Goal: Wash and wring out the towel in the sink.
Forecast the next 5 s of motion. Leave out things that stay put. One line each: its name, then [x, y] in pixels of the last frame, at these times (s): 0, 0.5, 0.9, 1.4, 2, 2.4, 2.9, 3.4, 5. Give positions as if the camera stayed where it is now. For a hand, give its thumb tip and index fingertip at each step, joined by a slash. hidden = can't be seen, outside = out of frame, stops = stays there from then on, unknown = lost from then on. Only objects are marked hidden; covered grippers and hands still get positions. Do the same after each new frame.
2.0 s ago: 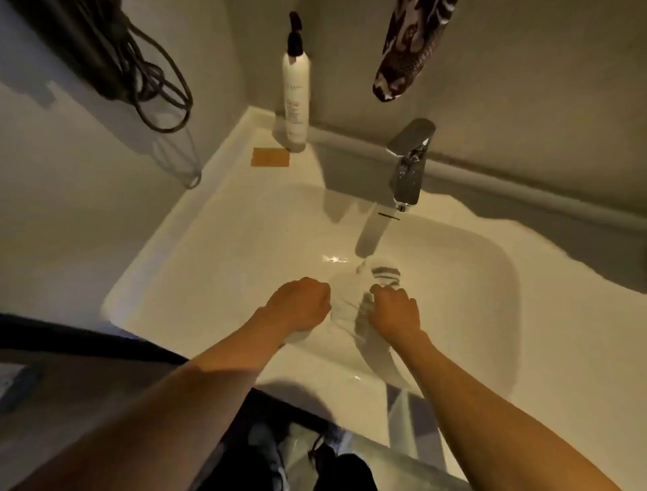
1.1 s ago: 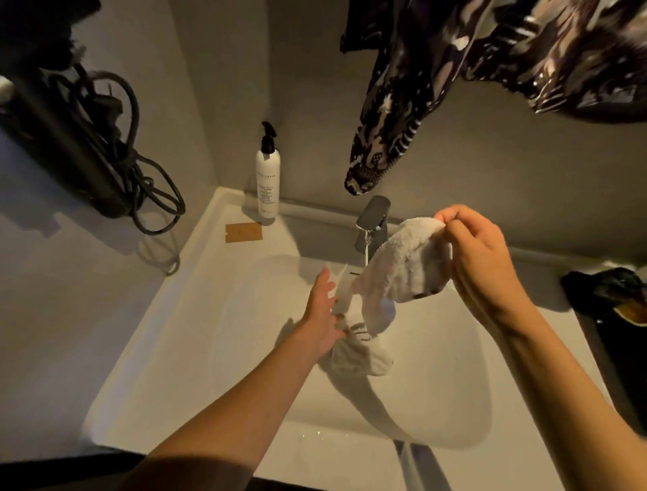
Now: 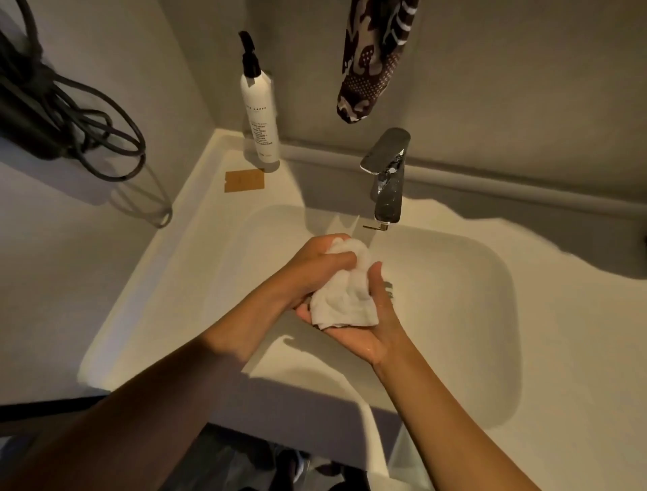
white towel with grey stripes: [344, 291] [336, 277] [319, 298] [347, 304] [330, 281] [310, 320] [350, 269] [379, 223] [416, 276]
left hand: [350, 265]/[357, 261] [348, 262]/[348, 254] [324, 281]/[334, 285] [354, 249]/[345, 261] [342, 255]/[330, 255] [312, 294]/[315, 301] [337, 240]/[337, 257] [269, 137]/[286, 162] [478, 19]/[516, 9]
right hand: [358, 256]/[309, 261] [311, 303]/[315, 296] [308, 316]/[312, 311] [370, 278]/[307, 298] [307, 304]/[310, 299] [308, 334]/[317, 322] [355, 258]/[343, 276] [444, 196]/[398, 209] outside/[472, 173]

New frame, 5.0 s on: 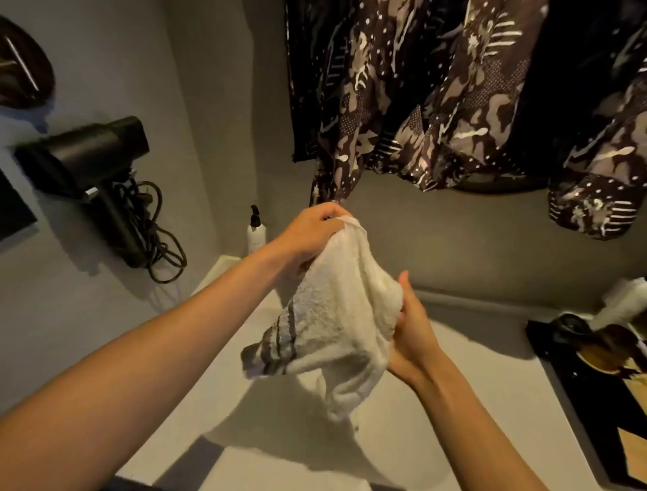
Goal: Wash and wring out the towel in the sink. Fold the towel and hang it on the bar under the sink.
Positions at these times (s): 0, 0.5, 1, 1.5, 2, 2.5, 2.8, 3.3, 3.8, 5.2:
white towel with grey stripes: [334, 319] [356, 365] [330, 351] [324, 305] [349, 262] [365, 232] [382, 257] [376, 329] [452, 414] outside
left hand: [343, 223]/[355, 221] [298, 276]/[304, 288] [241, 272]/[257, 281] [245, 255]/[248, 256] [243, 198]/[247, 198] [266, 95]/[264, 107] [422, 95]/[410, 104] [343, 199]/[342, 223] [418, 354]/[460, 417] outside

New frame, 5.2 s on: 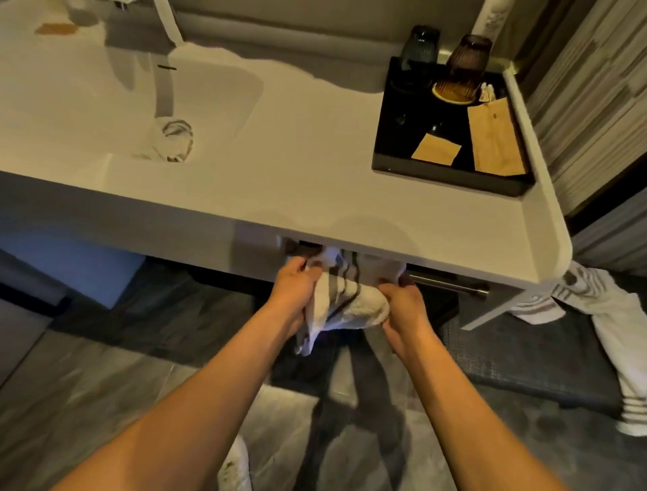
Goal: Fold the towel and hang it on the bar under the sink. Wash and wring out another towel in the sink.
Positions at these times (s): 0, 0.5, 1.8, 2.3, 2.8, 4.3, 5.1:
white towel with grey stripes: [346, 296] [352, 275] [294, 232] hidden hidden hidden hidden
white towel with grey stripes: [170, 141] [170, 141] [170, 141] [170, 141] [152, 124] [85, 29] [60, 32]
left hand: [318, 273]/[328, 262] [318, 263]/[317, 264] [47, 73]/[83, 99] [77, 117]/[98, 119] [101, 140]/[118, 146] [27, 1]/outside outside
right hand: [377, 292]/[375, 267] [390, 285]/[394, 294] [271, 63]/[268, 84] [147, 109]/[157, 112] [147, 121]/[151, 130] outside outside

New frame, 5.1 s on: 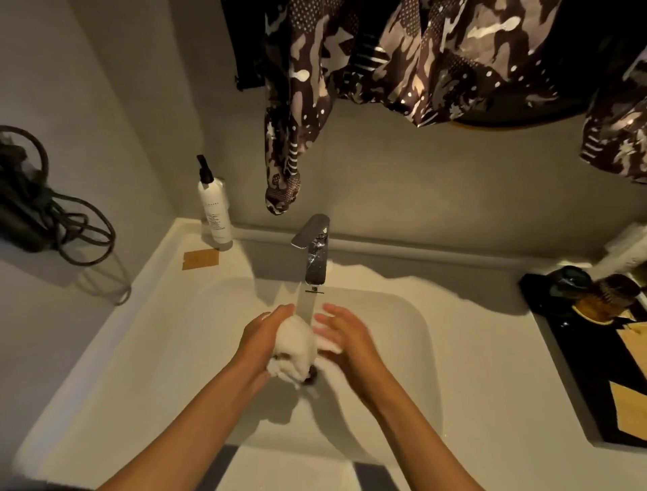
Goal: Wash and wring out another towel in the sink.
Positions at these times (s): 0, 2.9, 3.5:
white towel with grey stripes: [292, 349] [300, 329] [313, 285]
left hand: [294, 307]/[294, 323] [294, 301]/[300, 316] [294, 257]/[303, 257]
right hand: [320, 321]/[318, 311] [307, 317]/[310, 316] [330, 277]/[333, 280]

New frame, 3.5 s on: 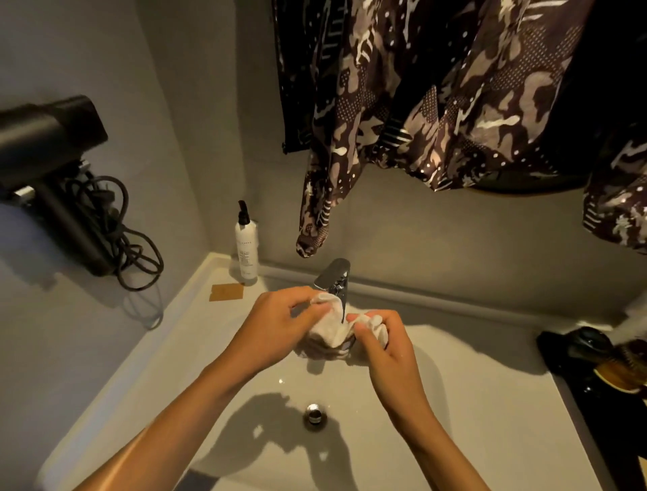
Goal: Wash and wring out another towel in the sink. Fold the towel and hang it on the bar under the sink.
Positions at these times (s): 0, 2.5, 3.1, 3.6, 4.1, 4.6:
white towel with grey stripes: [339, 329] [374, 379] [397, 331] [479, 268] outside outside
left hand: [325, 302]/[333, 303] [299, 312]/[312, 318] [275, 277]/[278, 271] [393, 117]/[387, 70] unknown

